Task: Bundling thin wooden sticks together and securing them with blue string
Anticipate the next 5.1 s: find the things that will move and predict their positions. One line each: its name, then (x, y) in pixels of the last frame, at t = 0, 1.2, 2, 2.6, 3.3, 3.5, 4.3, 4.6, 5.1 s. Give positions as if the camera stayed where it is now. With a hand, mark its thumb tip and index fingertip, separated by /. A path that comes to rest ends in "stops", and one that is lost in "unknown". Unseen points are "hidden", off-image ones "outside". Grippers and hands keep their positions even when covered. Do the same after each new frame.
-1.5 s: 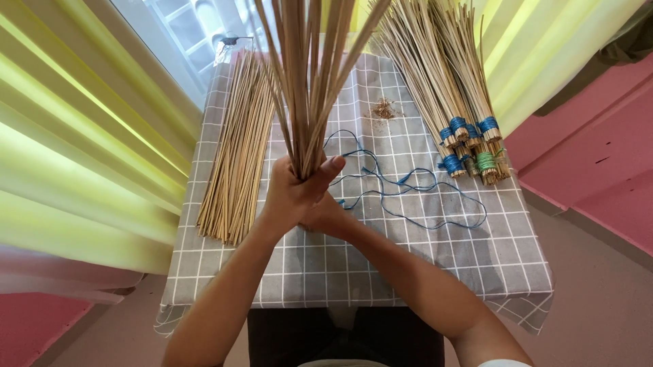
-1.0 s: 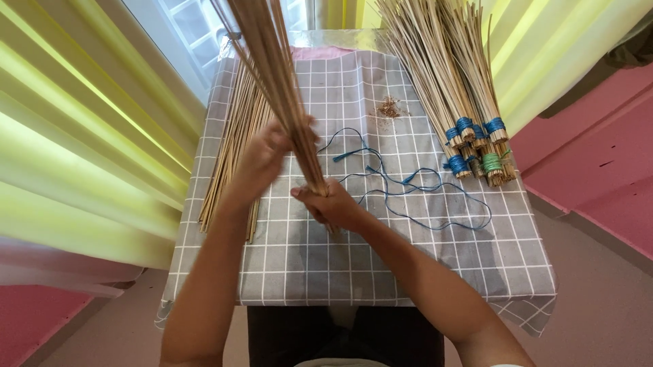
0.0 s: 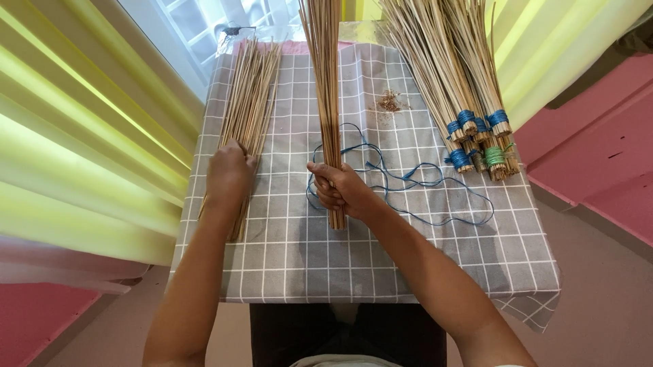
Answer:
bundle of thin wooden sticks: (329, 92) (379, 78) (375, 74) (374, 57) (374, 59) (371, 61) (383, 80) (377, 80) (377, 77)
few thin wooden sticks: (243, 138) (332, 97) (324, 99) (322, 91) (325, 97) (325, 98) (337, 106) (332, 107) (331, 106)
left hand: (249, 157)/(242, 159) (326, 156)/(325, 151) (324, 159)/(322, 154) (325, 159)/(323, 152) (324, 158)/(324, 158) (326, 160)/(325, 159) (259, 163)/(258, 162) (256, 163)/(256, 165) (252, 155)/(239, 155)
right hand: (315, 165)/(327, 187) (328, 141)/(327, 142) (324, 142)/(325, 144) (321, 138)/(322, 145) (317, 141)/(319, 147) (315, 141)/(317, 145) (332, 142)/(325, 145) stops

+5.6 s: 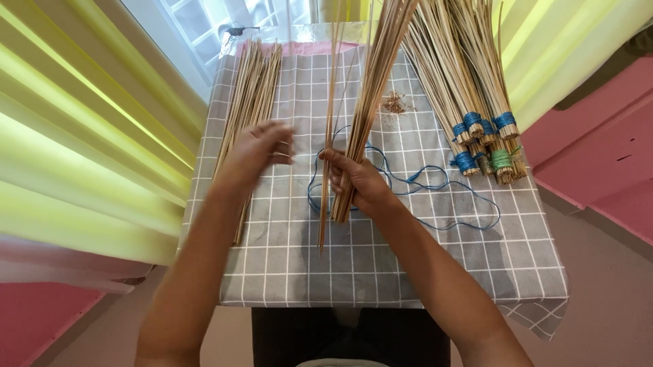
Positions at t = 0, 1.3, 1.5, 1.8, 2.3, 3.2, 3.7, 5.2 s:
bundle of thin wooden sticks: (375, 82) (325, 107) (319, 106) (234, 75) (224, 99) (265, 112) (272, 113) (245, 107)
left hand: (291, 129)/(295, 130) (328, 116)/(352, 114) (344, 126)/(350, 151) (285, 88)/(271, 108) (288, 138)/(269, 129) (327, 164)/(310, 187) (334, 186)/(308, 208) (314, 173)/(306, 212)
right hand: (326, 151)/(322, 158) (314, 171)/(311, 189) (313, 188)/(309, 204) (342, 149)/(319, 156) (329, 153)/(317, 163) (276, 221)/(302, 238) (278, 244)/(274, 228) (280, 217)/(290, 228)

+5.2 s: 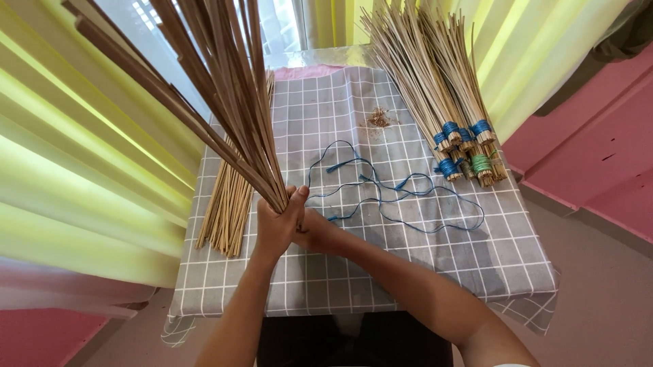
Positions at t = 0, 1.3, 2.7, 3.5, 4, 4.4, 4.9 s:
bundle of thin wooden sticks: (240, 127) (196, 100) (187, 129) (202, 138) (196, 159) (182, 185) (190, 209)
left hand: (304, 183)/(299, 219) (274, 128)/(273, 161) (263, 136)/(276, 169) (315, 188)/(329, 178) (316, 200)/(321, 192) (308, 200)/(311, 191) (309, 197)/(306, 194)
right hand: (277, 228)/(287, 238) (298, 183)/(299, 170) (311, 196)/(320, 197) (313, 225)/(328, 223) (315, 232)/(334, 228) (309, 228)/(323, 229) (312, 169)/(323, 196)

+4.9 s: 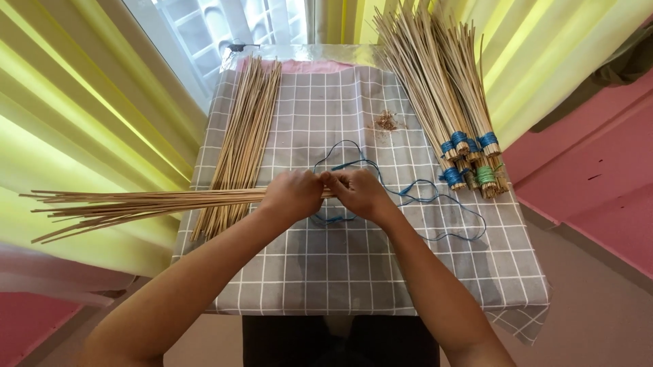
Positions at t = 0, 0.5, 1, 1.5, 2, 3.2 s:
bundle of thin wooden sticks: (189, 200) (203, 200) (212, 186) (212, 188) (206, 188) (191, 177)
left hand: (312, 195)/(309, 193) (328, 193)/(321, 182) (323, 187)/(319, 180) (324, 184)/(318, 186) (322, 185)/(317, 185) (304, 176)/(303, 161)
right hand: (321, 168)/(328, 196) (340, 160)/(342, 190) (340, 149)/(337, 189) (344, 153)/(341, 193) (344, 156)/(341, 185) (403, 128)/(398, 129)

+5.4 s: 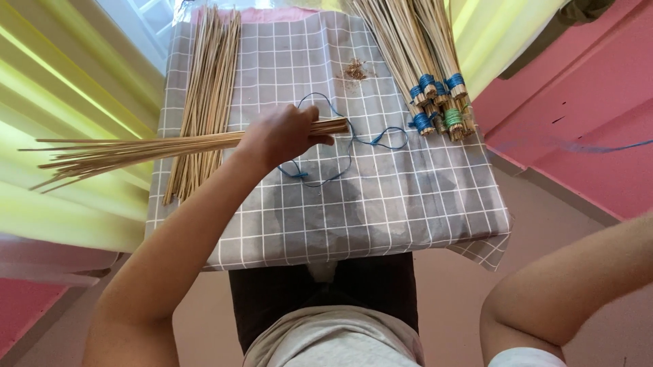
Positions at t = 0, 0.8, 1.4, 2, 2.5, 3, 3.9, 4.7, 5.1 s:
bundle of thin wooden sticks: (194, 144) (206, 148) (204, 156) (169, 153) (214, 129) (206, 133) (206, 148) (183, 144) (198, 154)
blue string: hidden (367, 191) (366, 194) (363, 187) (348, 146) (322, 121) (339, 125) (285, 72) (333, 123)
left hand: (324, 143)/(314, 125) (334, 118)/(309, 100) (324, 124)/(315, 113) (326, 146)/(308, 136) (349, 107)/(329, 107) (318, 71)/(298, 80) (342, 134)/(330, 126) (307, 81)/(282, 89) (339, 132)/(327, 129)

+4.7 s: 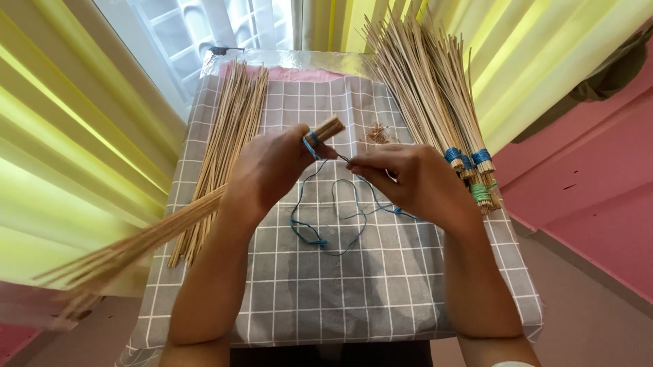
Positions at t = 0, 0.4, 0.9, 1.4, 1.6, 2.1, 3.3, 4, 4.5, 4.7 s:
bundle of thin wooden sticks: (199, 211) (213, 223) (215, 223) (190, 226) (211, 231) (221, 232) (221, 238) (207, 232) (203, 246) (216, 243)
blue string: (314, 142) (359, 194) (341, 179) (333, 171) (360, 200) (347, 183) (366, 208) (331, 160) (350, 177) (372, 211)
left hand: (336, 154)/(308, 157) (366, 207)/(351, 201) (354, 198)/(337, 196) (338, 188)/(321, 182) (365, 217)/(355, 207) (359, 201)/(341, 198) (381, 232)/(351, 209) (338, 171)/(311, 175) (360, 188)/(337, 191) (381, 229)/(365, 205)
right hand: (356, 169)/(350, 168) (372, 173)/(367, 176) (355, 176)/(350, 174) (360, 182)/(357, 184) (364, 178)/(360, 180) (361, 180)/(352, 179) (361, 184)/(360, 175) (352, 169)/(339, 163) (367, 183)/(363, 174) (376, 197)/(373, 183)

